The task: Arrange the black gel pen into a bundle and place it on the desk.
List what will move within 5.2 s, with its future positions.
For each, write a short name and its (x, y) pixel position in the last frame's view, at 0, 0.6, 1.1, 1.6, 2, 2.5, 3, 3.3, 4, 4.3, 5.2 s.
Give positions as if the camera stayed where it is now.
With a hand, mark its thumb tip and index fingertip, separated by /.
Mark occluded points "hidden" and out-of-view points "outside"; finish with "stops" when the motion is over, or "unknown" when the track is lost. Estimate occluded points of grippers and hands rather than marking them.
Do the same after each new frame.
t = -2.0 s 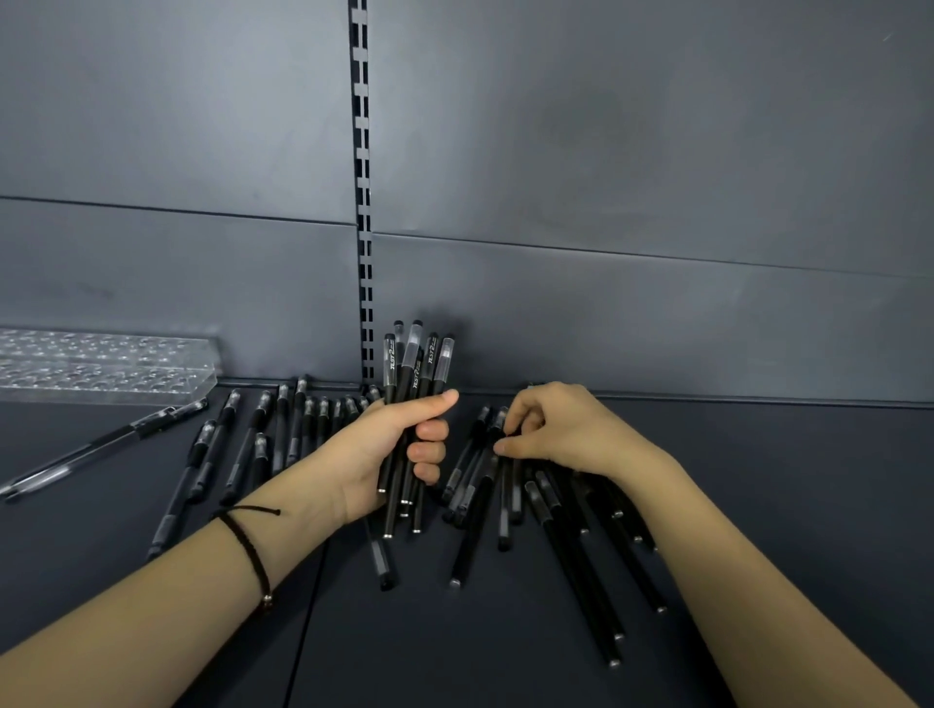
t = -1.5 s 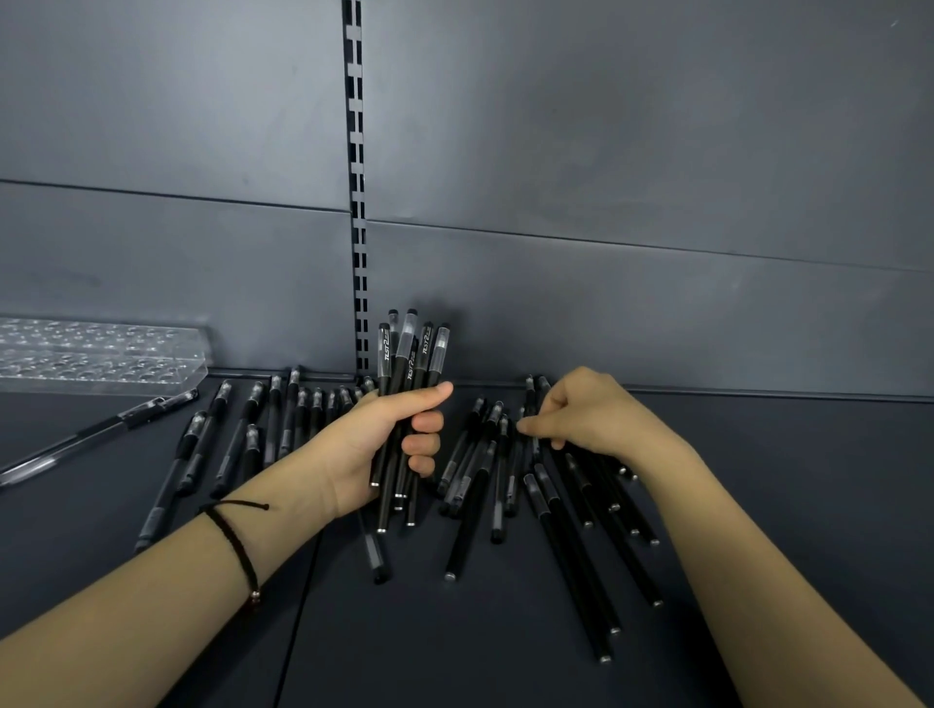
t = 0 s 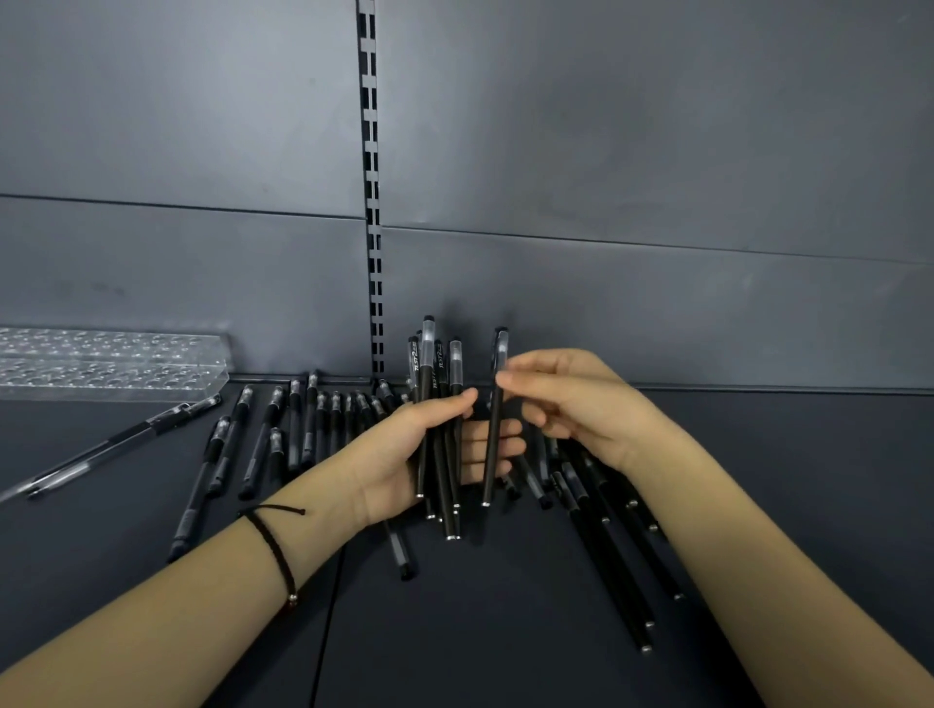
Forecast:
large bundle of black gel pens: (438, 423) (463, 431) (459, 432) (459, 433) (458, 435) (460, 439) (466, 444) (474, 434) (471, 418) (497, 442) (487, 426)
left hand: (484, 393)/(517, 411) (520, 405)/(494, 422) (515, 409)/(490, 422) (517, 409)/(495, 420) (515, 412)/(493, 421) (516, 418)/(497, 431) (518, 410)/(554, 428) (529, 432)/(530, 435) (536, 434)/(525, 410) (553, 473)/(536, 452) (540, 422)/(535, 430)
right hand: (492, 378)/(491, 378) (569, 518)/(581, 482) (552, 478)/(570, 438) (559, 480)/(575, 435) (567, 482)/(594, 475) (549, 444)/(576, 454) (505, 367)/(498, 386) (483, 369)/(504, 397) (478, 260)/(419, 269) (498, 320)/(444, 351) (554, 413)/(561, 422)

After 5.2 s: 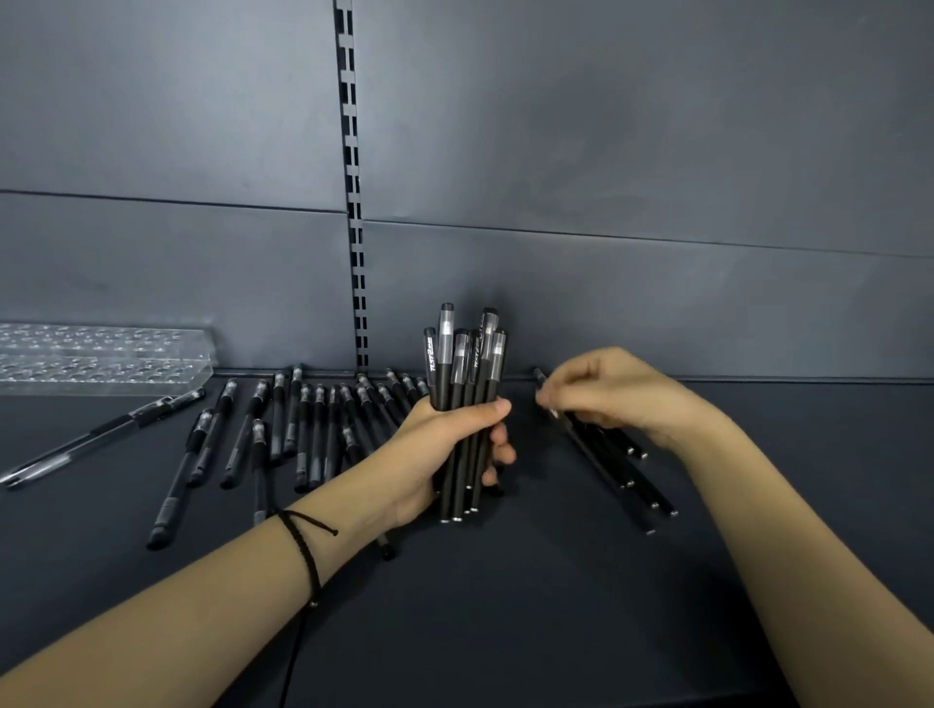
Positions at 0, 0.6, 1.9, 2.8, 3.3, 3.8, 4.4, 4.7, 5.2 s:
large bundle of black gel pens: (464, 413) (504, 429) (365, 490) outside outside outside outside outside outside
left hand: (516, 408)/(511, 416) (555, 453)/(551, 429) (405, 509)/(399, 486) outside outside outside outside outside (58, 547)/(163, 463)
right hand: (532, 401)/(539, 410) (494, 275)/(451, 271) (353, 371)/(344, 401) outside outside outside outside outside (214, 519)/(243, 458)

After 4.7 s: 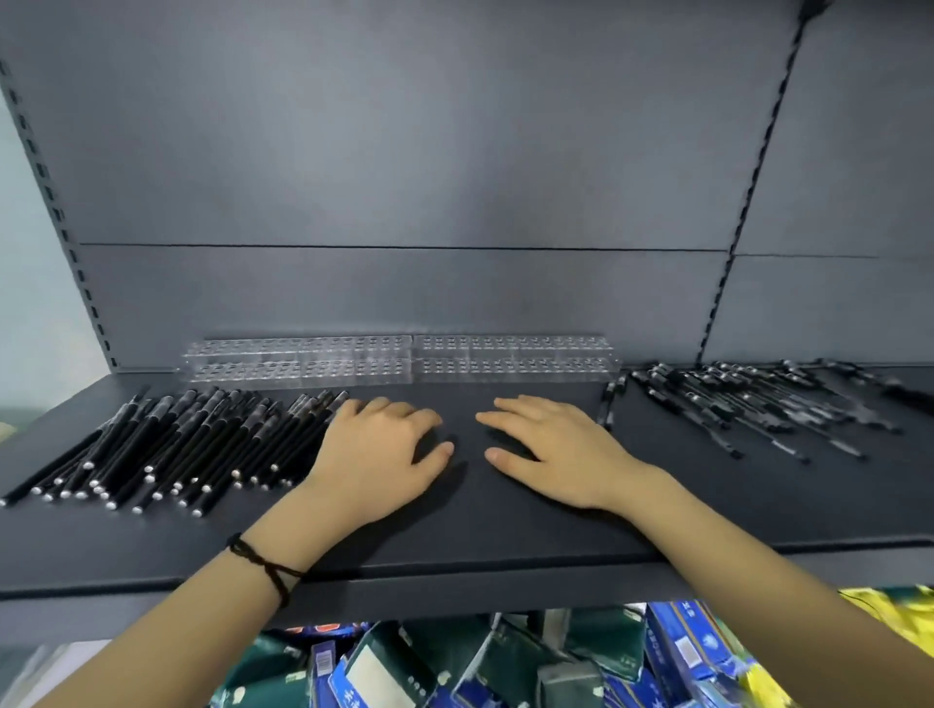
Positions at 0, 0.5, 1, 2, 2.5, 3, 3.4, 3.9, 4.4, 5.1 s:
small bundle of black gel pens: (893, 390) (893, 390) (893, 390) (899, 411) (904, 389) (866, 366) (846, 364) (835, 364) (843, 361) (874, 360)
left hand: (451, 444)/(435, 431) (775, 438)/(714, 409) (879, 400)/(840, 372) (882, 374)/(873, 380) (898, 369)/(886, 383) (904, 358)/(922, 363) (880, 344)/(896, 357) (870, 348)/(889, 355) (882, 354)/(905, 360) (920, 347)/(925, 367)
right hand: (487, 449)/(476, 407) (793, 435)/(763, 405) (891, 413)/(858, 388) (914, 399)/(906, 396) (910, 365)/(907, 365) (908, 340)/(904, 349) (894, 406)/(876, 382) (908, 415)/(915, 407) outside (929, 390)/(929, 386)

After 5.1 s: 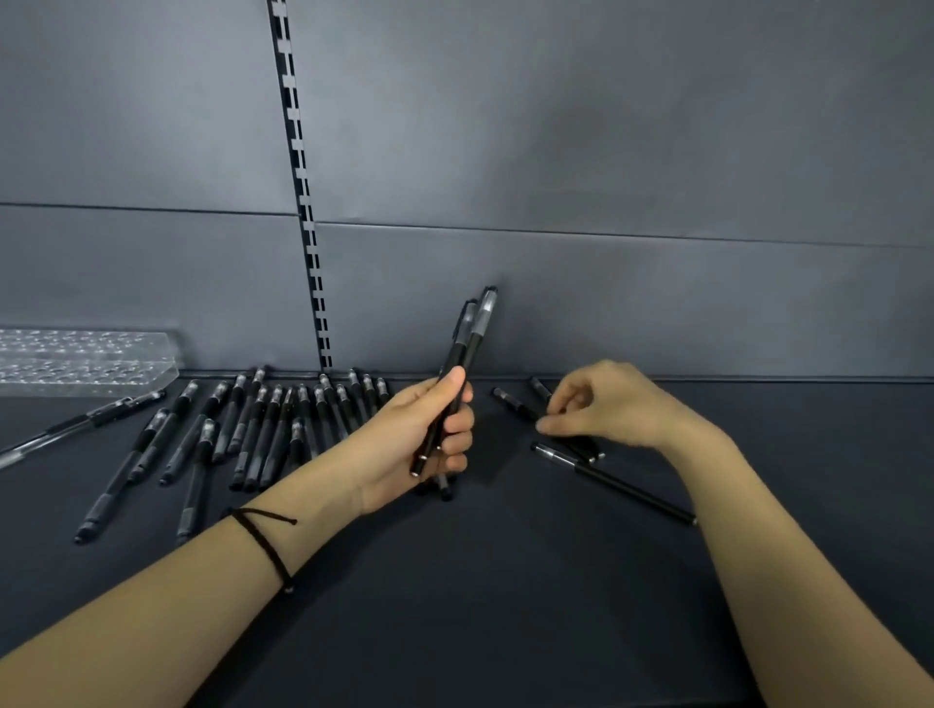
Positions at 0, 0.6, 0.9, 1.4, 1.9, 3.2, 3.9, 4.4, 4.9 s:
small bundle of black gel pens: (454, 382) (443, 386) (451, 401) (452, 406) (465, 395) (465, 415) (489, 395) (496, 428) (450, 382)
left hand: (468, 368)/(473, 399) (454, 364)/(487, 382) (479, 393)/(480, 399) (479, 385)/(502, 409) (480, 379)/(500, 398) (487, 390)/(504, 413) (530, 415)/(515, 431) (542, 441)/(530, 454) (477, 382)/(487, 381)
right hand: (533, 427)/(550, 419) (503, 432)/(534, 428) (518, 449)/(532, 432) (500, 356)/(498, 368) (510, 332)/(504, 378) (482, 379)/(487, 379) (459, 237)/(427, 252) (455, 314)/(445, 361) (516, 265)/(485, 299)

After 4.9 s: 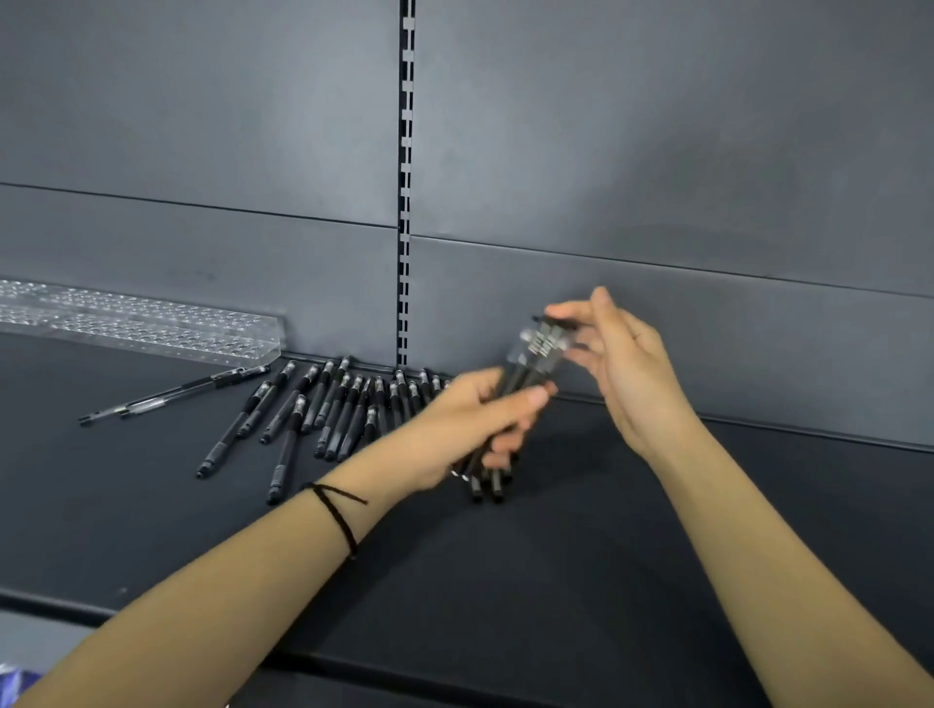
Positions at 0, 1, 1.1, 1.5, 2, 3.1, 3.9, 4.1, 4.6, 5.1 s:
small bundle of black gel pens: (511, 394) (270, 378) (252, 390) (101, 366) outside outside stops
bunch of clear-barrel gel pens: (358, 415) (358, 415) (358, 415) (358, 415) (358, 415) (358, 415) (358, 415) (366, 421) (370, 428) (356, 437)
left hand: (539, 394)/(548, 395) (272, 403)/(243, 390) (243, 413)/(214, 393) (17, 372)/(4, 362) outside outside (219, 403)/(228, 358) (256, 408)/(251, 363) (339, 401)/(322, 365) (339, 383)/(326, 357)
right hand: (590, 289)/(557, 318) (471, 437)/(463, 428) (440, 429)/(428, 411) (251, 396)/(258, 374) outside/(6, 363) outside/(15, 354) (360, 421)/(375, 379) (419, 417)/(445, 385) (398, 416)/(425, 383) (379, 393)/(385, 379)

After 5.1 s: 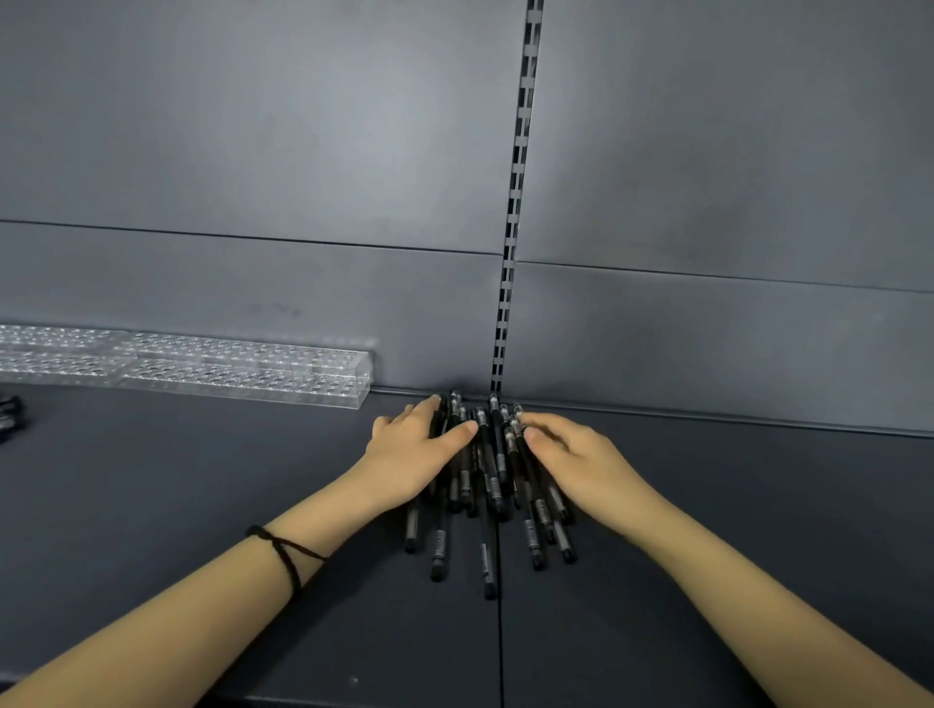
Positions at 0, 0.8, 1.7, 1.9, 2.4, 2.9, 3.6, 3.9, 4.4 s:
bunch of clear-barrel gel pens: (486, 474) (422, 486) (403, 482) (408, 483) (396, 468) (377, 467) (368, 472) stops
few clear-barrel gel pens: hidden hidden hidden hidden hidden hidden (415, 450) (396, 420) (341, 408)
left hand: (473, 420)/(436, 391) (450, 451)/(405, 399) (410, 533)/(446, 440) (400, 576)/(435, 440) (367, 395)/(364, 395) (341, 398)/(348, 405) (354, 405)/(364, 412) (346, 396)/(360, 404) (345, 370)/(390, 405)
right hand: (523, 429)/(512, 411) (495, 422)/(467, 429) (453, 474)/(453, 431) (448, 580)/(451, 436) (444, 422)/(446, 422) (359, 431)/(420, 433) (378, 441)/(417, 414) (381, 397)/(388, 407) (345, 371)/(354, 389)

